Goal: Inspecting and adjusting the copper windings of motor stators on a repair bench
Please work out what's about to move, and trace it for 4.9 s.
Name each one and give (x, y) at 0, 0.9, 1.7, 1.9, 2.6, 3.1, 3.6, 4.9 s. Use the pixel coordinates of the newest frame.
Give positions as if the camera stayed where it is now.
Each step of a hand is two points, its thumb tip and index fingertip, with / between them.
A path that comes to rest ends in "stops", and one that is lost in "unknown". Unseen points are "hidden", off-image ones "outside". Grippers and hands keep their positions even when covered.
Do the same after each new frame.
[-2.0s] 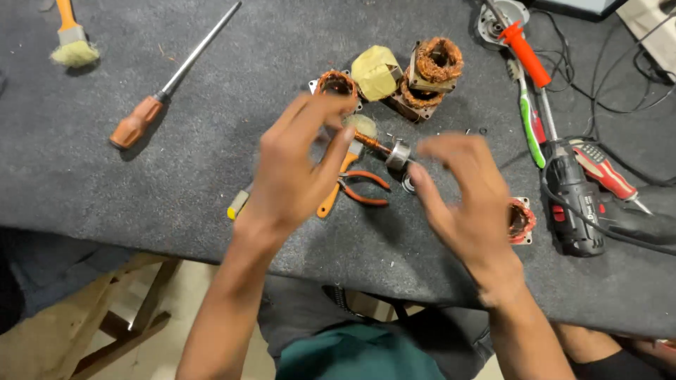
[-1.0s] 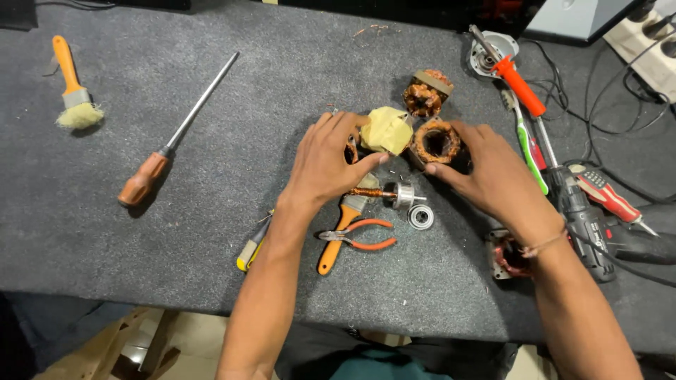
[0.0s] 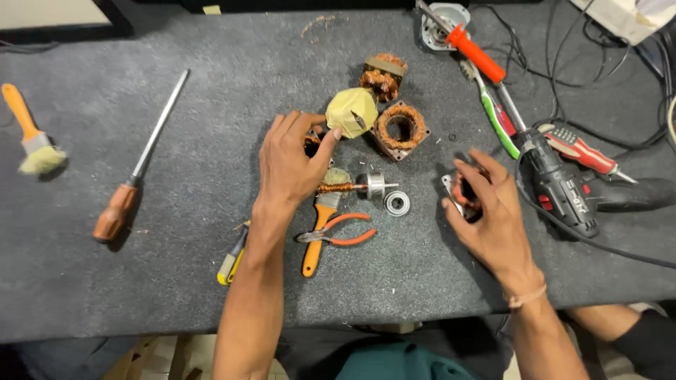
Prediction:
stator with thick, loose copper windings: (382, 77) (382, 77) (382, 77) (382, 77) (388, 74) (438, 73) (446, 73) (469, 111)
stator wrapped in yellow tape: (352, 112) (352, 112) (352, 112) (352, 112) (355, 114) (321, 98) (291, 98) (291, 98)
square stator with thin copper coil: (314, 140) (302, 158) stops
square stator with red coil: (465, 194) (452, 180) stops
left hand: (336, 129)/(325, 123) (298, 119)/(303, 115) (287, 202)/(280, 194) (274, 179)/(284, 173) (357, 108)/(357, 91) (321, 111)/(318, 83) (366, 120)/(355, 127) (405, 143)/(413, 129)
right hand: (446, 199)/(455, 162) (429, 99)/(421, 72) (412, 102)/(412, 54) (409, 97)/(410, 50) (386, 94)/(399, 70) (452, 60)/(436, 53) (476, 51)/(427, 40) (516, 78)/(444, 83)

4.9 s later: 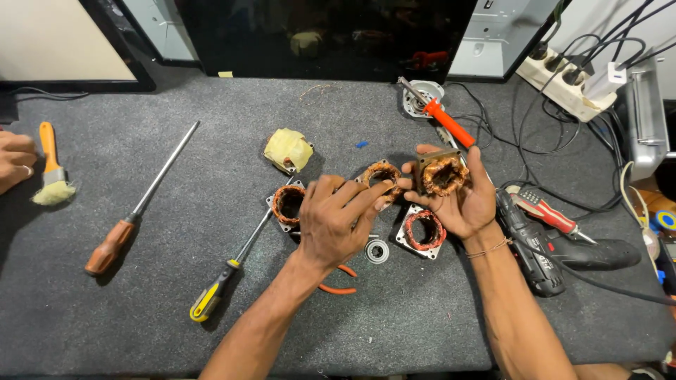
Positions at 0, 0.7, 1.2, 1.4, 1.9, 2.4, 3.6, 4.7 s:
stator with thick, loose copper windings: (441, 174) (415, 191) (416, 193) (418, 186) (415, 187) (419, 191) stops
left hand: (381, 201)/(388, 189) (388, 208)/(392, 206) (383, 214)/(388, 212) (383, 212)/(389, 209) (392, 217)/(395, 216) (394, 221)/(395, 222) (391, 218)/(392, 222) (387, 212)/(387, 221)
right hand: (477, 151)/(419, 150) (427, 200)/(397, 149) (438, 204)/(397, 166) (440, 194)/(399, 165) (436, 195)/(403, 157) (444, 197)/(404, 158) (449, 191)/(406, 158) (443, 175)/(406, 160)

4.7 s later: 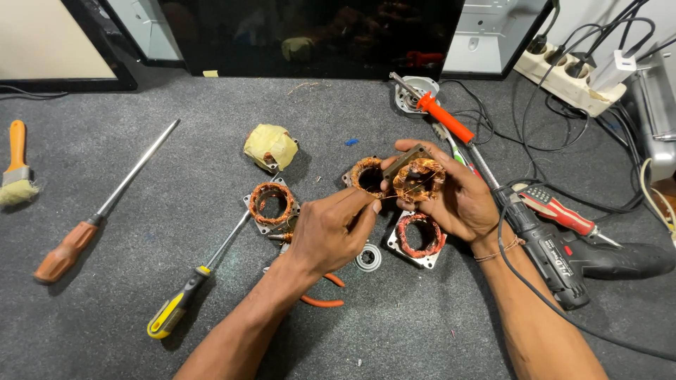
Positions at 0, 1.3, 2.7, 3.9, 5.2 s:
stator with thick, loose copper windings: (415, 176) (408, 179) (406, 188) stops
left hand: (374, 201)/(375, 213) (392, 216)/(394, 211) (377, 204)/(381, 203) (381, 209)/(378, 215) (361, 195)/(365, 196)
right hand: (438, 157)/(397, 145) (431, 163)/(400, 143) (417, 179)/(393, 169) (408, 192)/(396, 175) (416, 174)/(393, 168)

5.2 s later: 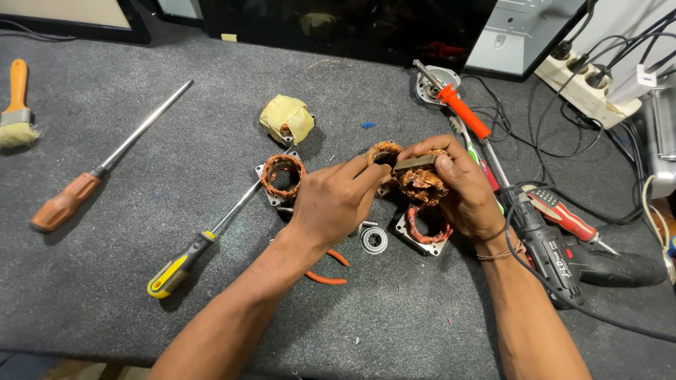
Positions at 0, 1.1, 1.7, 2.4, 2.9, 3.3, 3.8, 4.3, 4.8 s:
stator with thick, loose copper windings: (421, 177) (419, 167) (413, 165) (398, 184) (397, 188) (405, 182) (407, 183) (425, 172) (430, 165)
left hand: (380, 176)/(383, 178) (394, 210)/(397, 203) (403, 224)/(410, 227) (379, 150)/(388, 146) (388, 165)/(388, 141) (390, 166)/(392, 151) (382, 150)/(389, 154) (385, 157)/(389, 159) (404, 184)/(406, 184)
right hand: (439, 160)/(414, 153) (436, 165)/(432, 140) (424, 173)/(423, 149) (402, 196)/(393, 176) (407, 188)/(392, 163) (421, 177)/(405, 155) (429, 177)/(411, 156) (451, 164)/(434, 140) (462, 158)/(454, 134)

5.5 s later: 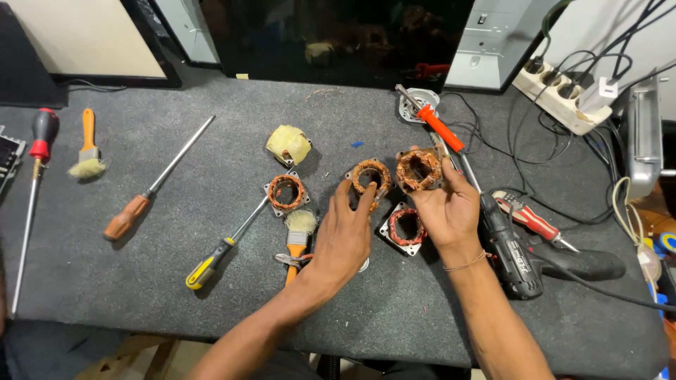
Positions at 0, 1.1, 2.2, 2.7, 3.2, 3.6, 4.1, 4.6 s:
stator with thick, loose copper windings: (419, 170) (393, 198) hidden (370, 240) (362, 237) (360, 236) (362, 242) (368, 242)
metal rotor with copper-wrapped shaft: hidden (414, 291) (396, 262) (372, 254) (342, 261) (324, 258) (314, 261) (324, 265)
left hand: (362, 217)/(373, 185) (413, 282)/(402, 238) (391, 236)/(376, 226) (362, 229)/(344, 232) (349, 244)/(340, 233) (339, 226)/(340, 233) (339, 239)/(335, 237) (347, 243)/(336, 236)
right hand: (445, 163)/(433, 146) (410, 188)/(401, 169) (380, 217)/(372, 194) (371, 226)/(361, 205) (366, 223)/(354, 210) (363, 226)/(352, 210) (372, 218)/(361, 205) (373, 214)/(358, 207)

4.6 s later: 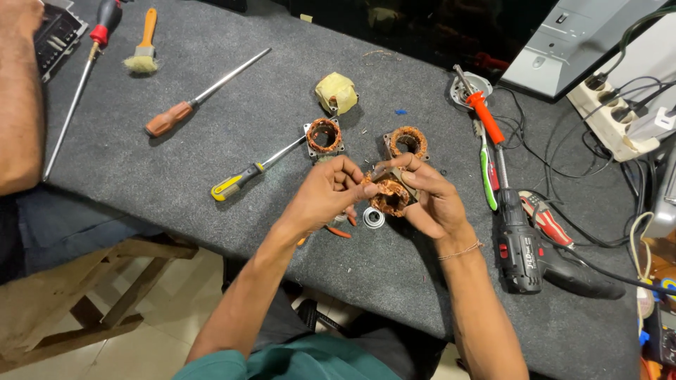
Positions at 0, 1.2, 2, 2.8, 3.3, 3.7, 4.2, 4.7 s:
stator with thick, loose copper windings: (393, 193) (414, 176) (434, 163) (409, 170) (387, 177) (380, 198) (381, 196) (385, 201)
metal rotor with copper-wrapped shaft: (361, 186) (388, 229) (399, 266) (409, 255) (400, 197) (364, 176) (353, 189) (344, 206)
left hand: (375, 187)/(365, 181) (413, 243)/(398, 259) (413, 242)/(425, 277) (417, 263)/(406, 263) (414, 199)/(395, 205) (379, 184)/(365, 171) (367, 182)/(359, 185) (356, 204)/(353, 209)
right hand: (406, 168)/(393, 159) (431, 158)/(416, 151) (448, 155)/(434, 142) (427, 162)/(429, 150) (402, 183)/(389, 164) (384, 183)/(380, 171) (388, 182)/(386, 169) (394, 184)/(391, 170)

